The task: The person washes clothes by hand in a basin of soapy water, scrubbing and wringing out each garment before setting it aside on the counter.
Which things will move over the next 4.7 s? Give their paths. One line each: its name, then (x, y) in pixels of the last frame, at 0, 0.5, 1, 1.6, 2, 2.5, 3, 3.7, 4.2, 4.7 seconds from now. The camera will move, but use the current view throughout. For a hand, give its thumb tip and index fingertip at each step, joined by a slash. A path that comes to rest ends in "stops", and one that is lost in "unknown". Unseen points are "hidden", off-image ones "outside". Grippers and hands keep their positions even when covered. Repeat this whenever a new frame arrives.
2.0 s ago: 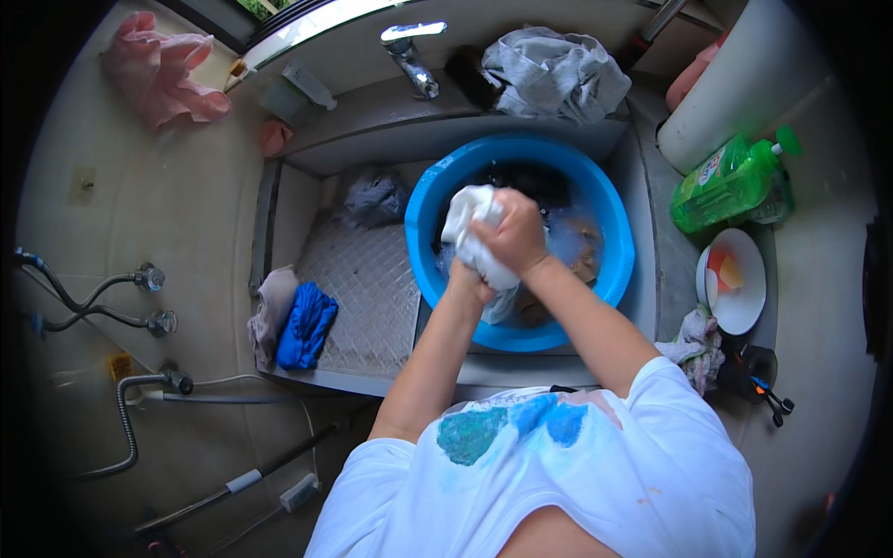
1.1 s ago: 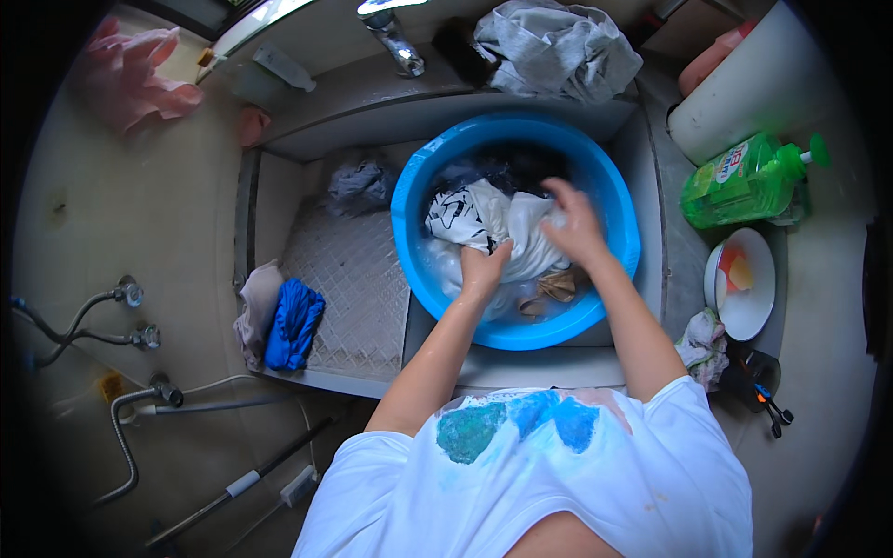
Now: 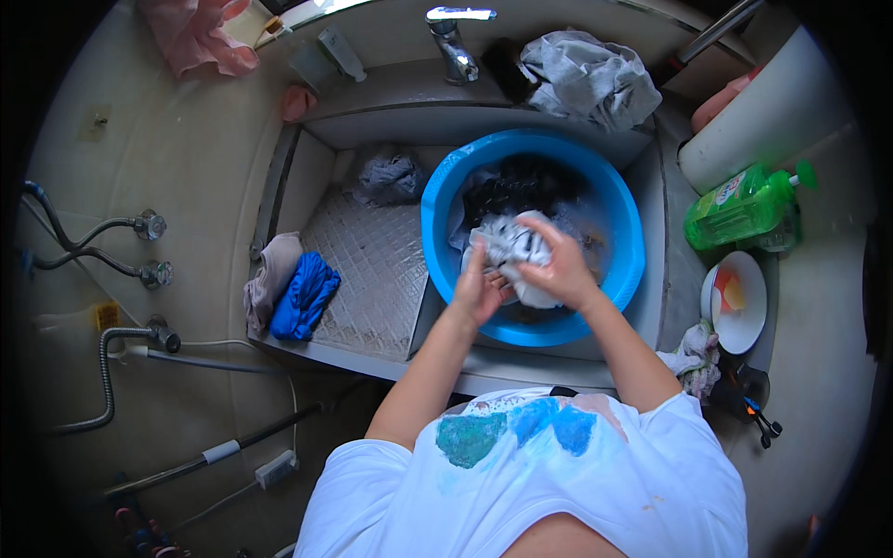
white garment with black print: (511, 254) (530, 253) (532, 231) (519, 259) (513, 232) (503, 256) (516, 247) (536, 264) (507, 210) (526, 204)
left hand: (477, 240)/(507, 243) (510, 227)/(529, 220) (518, 212)/(518, 205) (496, 268)/(499, 253) (478, 216)/(491, 218) (484, 230)/(497, 226) (530, 294)/(518, 240) (534, 285)/(519, 238) (543, 287)/(512, 222) (526, 219)/(491, 170)
right hand: (521, 266)/(522, 222) (530, 211)/(540, 205) (557, 239)/(557, 187) (526, 251)/(527, 243) (506, 243)/(515, 200) (502, 214)/(506, 201) (532, 262)/(540, 217) (535, 262)/(542, 244) (506, 265)/(491, 166) (596, 175)/(616, 144)

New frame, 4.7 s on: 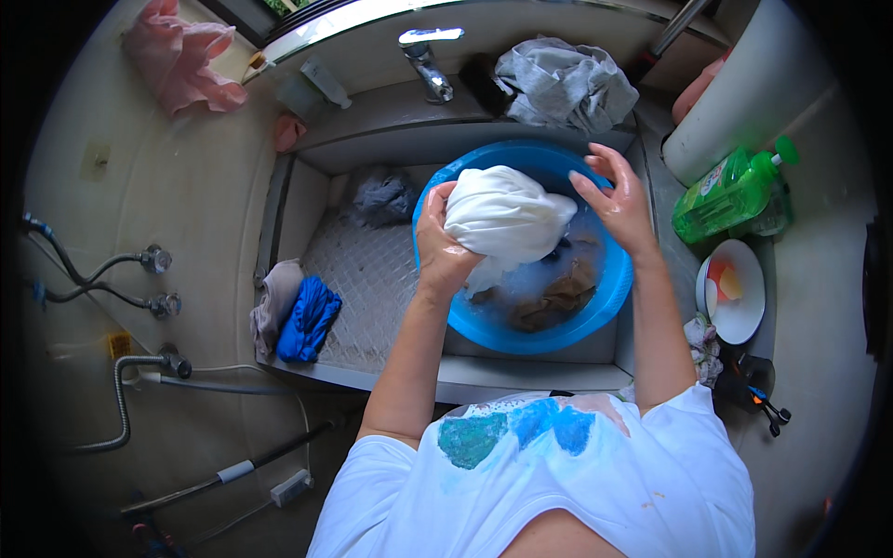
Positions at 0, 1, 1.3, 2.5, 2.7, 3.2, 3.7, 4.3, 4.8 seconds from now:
white garment with black print: (505, 218) (513, 239) (519, 238) (501, 260) (496, 267) (496, 261) (389, 283) (344, 303) (337, 295)
gray-blue garment: (381, 197) (381, 197) (381, 197) (381, 197) (381, 197) (381, 197) (381, 197) (381, 197) (403, 200)
left hand: (507, 232)/(469, 188) (502, 198)/(496, 203) (457, 200)/(436, 179) (510, 231)/(491, 212) (501, 233)/(481, 218) (504, 269)/(459, 236) (367, 275)/(390, 233) (372, 283)/(359, 251) (408, 212)/(406, 194)
right hand: (573, 180)/(593, 147) (496, 254)/(497, 235) (536, 237)/(505, 229) (471, 302)/(484, 258) (465, 302)/(478, 265) (499, 310)/(523, 266) (429, 330)/(435, 279) (528, 343)/(538, 329) (522, 316)/(537, 324)

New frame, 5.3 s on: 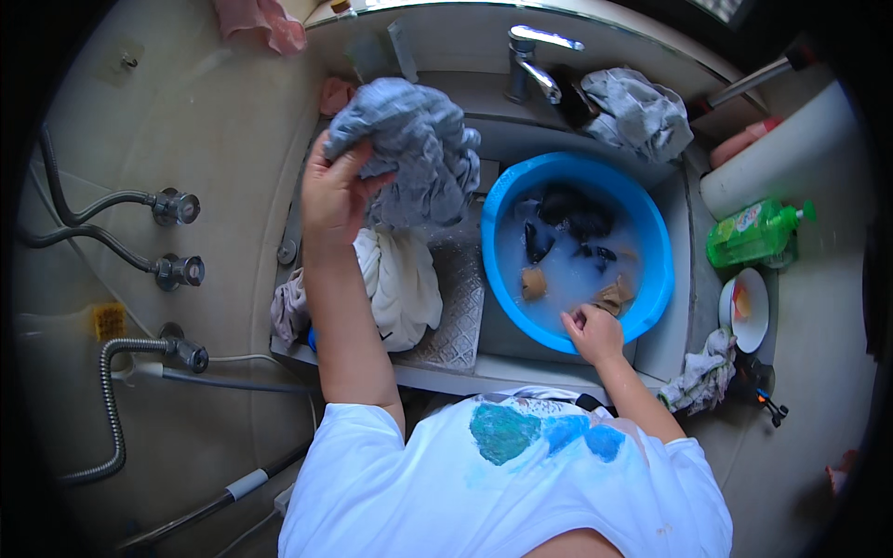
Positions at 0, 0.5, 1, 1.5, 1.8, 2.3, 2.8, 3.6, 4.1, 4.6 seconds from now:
gray-blue garment: (409, 151) (587, 227) (573, 251) (578, 275) (562, 263) (577, 257) (559, 255) (552, 267) (578, 248) (587, 252)
left hand: (363, 142)/(360, 121) (507, 202)/(534, 199) (562, 230)/(572, 226) (555, 259)/(537, 238) (559, 251)/(551, 244) (542, 229)/(557, 245) (552, 235)/(563, 249) (548, 265)/(549, 258) (542, 220)/(542, 228) (542, 230)/(577, 234)
right hand: (566, 318)/(578, 325) (625, 231)/(611, 223) (592, 231)/(597, 212) (570, 266)/(569, 237) (564, 263)/(567, 253) (585, 235)/(575, 239) (567, 230)/(576, 225) (560, 282)/(563, 270) (582, 255)/(586, 251) (534, 265)/(555, 266)

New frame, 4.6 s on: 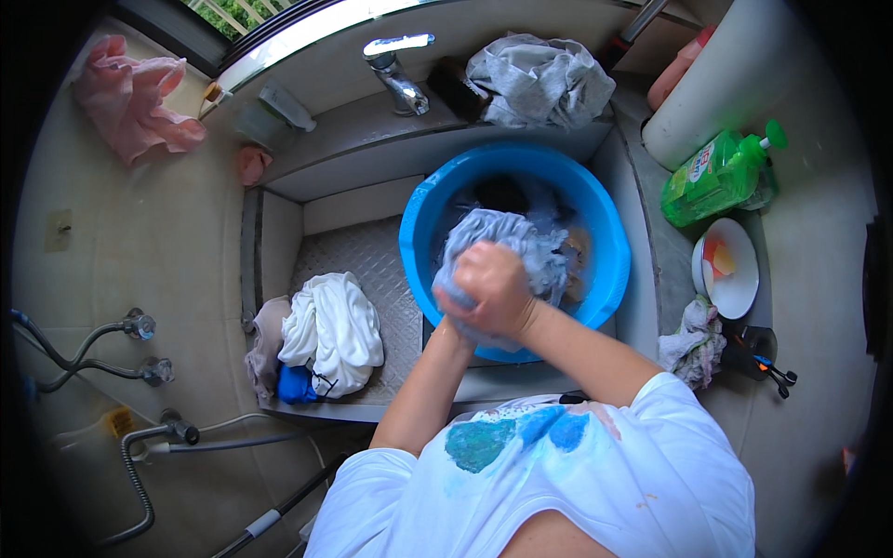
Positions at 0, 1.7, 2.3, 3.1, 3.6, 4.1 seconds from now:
left hand: (458, 245)/(498, 238) (482, 232)/(495, 234) (482, 247)/(492, 245) (476, 254)/(490, 264) (512, 265)/(505, 266) (564, 338)/(559, 333)
right hand: (443, 291)/(465, 286) (476, 289)/(477, 278) (548, 227)/(560, 228) (495, 297)/(516, 294) (531, 261)/(534, 269) (570, 243)/(556, 241)

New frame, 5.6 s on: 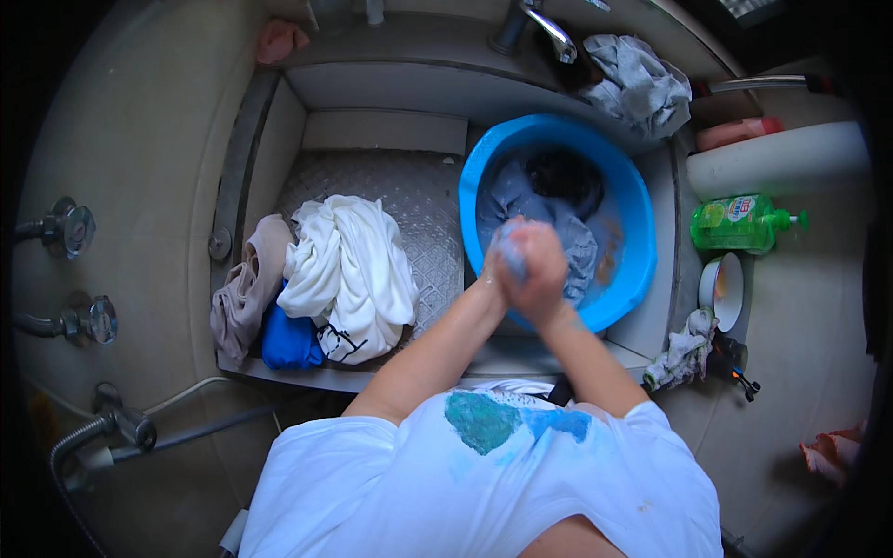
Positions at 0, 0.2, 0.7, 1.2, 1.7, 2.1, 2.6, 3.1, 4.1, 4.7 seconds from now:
gray-blue garment: (544, 240) (544, 240) (546, 245) (549, 239) (560, 244) (567, 260) (546, 238) (548, 247) (541, 233) (558, 252)
left hand: (509, 217)/(518, 220) (518, 218)/(534, 216) (523, 224)/(535, 221) (524, 223)/(538, 221) (553, 238)/(554, 232) (586, 301)/(591, 288) (526, 208)/(541, 222) (546, 223)/(541, 228) (519, 217)/(546, 229) (593, 275)/(593, 281)
right hand: (492, 259)/(507, 253) (541, 207)/(552, 210) (557, 201)/(560, 209) (562, 191)/(557, 201) (578, 203)/(571, 212) (586, 227)/(570, 231) (519, 282)/(532, 278) (574, 230)/(573, 237) (502, 279)/(512, 281) (576, 242)/(567, 235)

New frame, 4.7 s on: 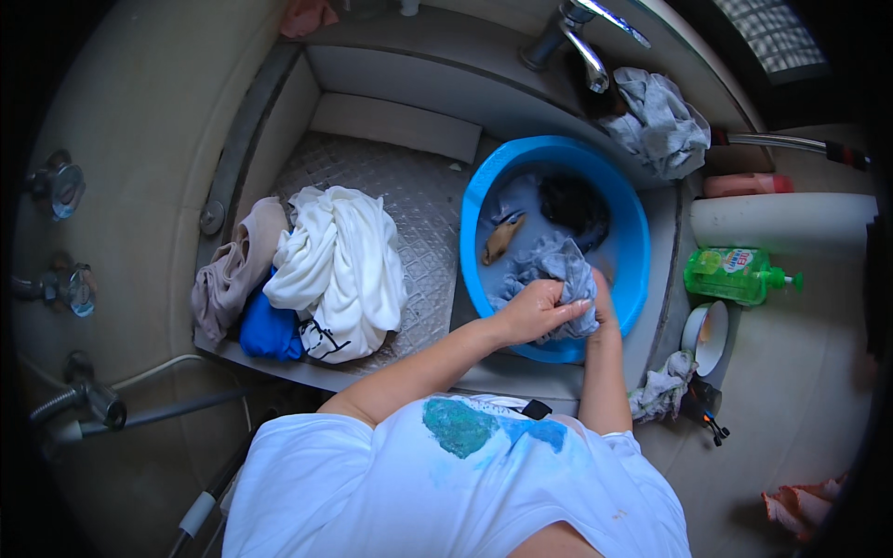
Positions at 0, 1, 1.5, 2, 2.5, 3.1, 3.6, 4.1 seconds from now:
gray-blue garment: (553, 276) (561, 256) (554, 264) (535, 265) (530, 249) (533, 233) (530, 263) (545, 247)
left hand: (586, 307)/(584, 312) (538, 311)/(536, 281) (547, 256)/(522, 233) (528, 241)/(542, 244) (535, 301)/(529, 259) (545, 284)/(530, 248) (513, 211)/(515, 210) (543, 249)/(543, 235)
right hand: (571, 268)/(563, 258) (519, 244)/(537, 226) (574, 265)/(575, 256) (548, 242)/(559, 239) (558, 260)/(577, 244) (541, 249)/(546, 243) (541, 281)/(530, 277) (573, 240)/(577, 240)

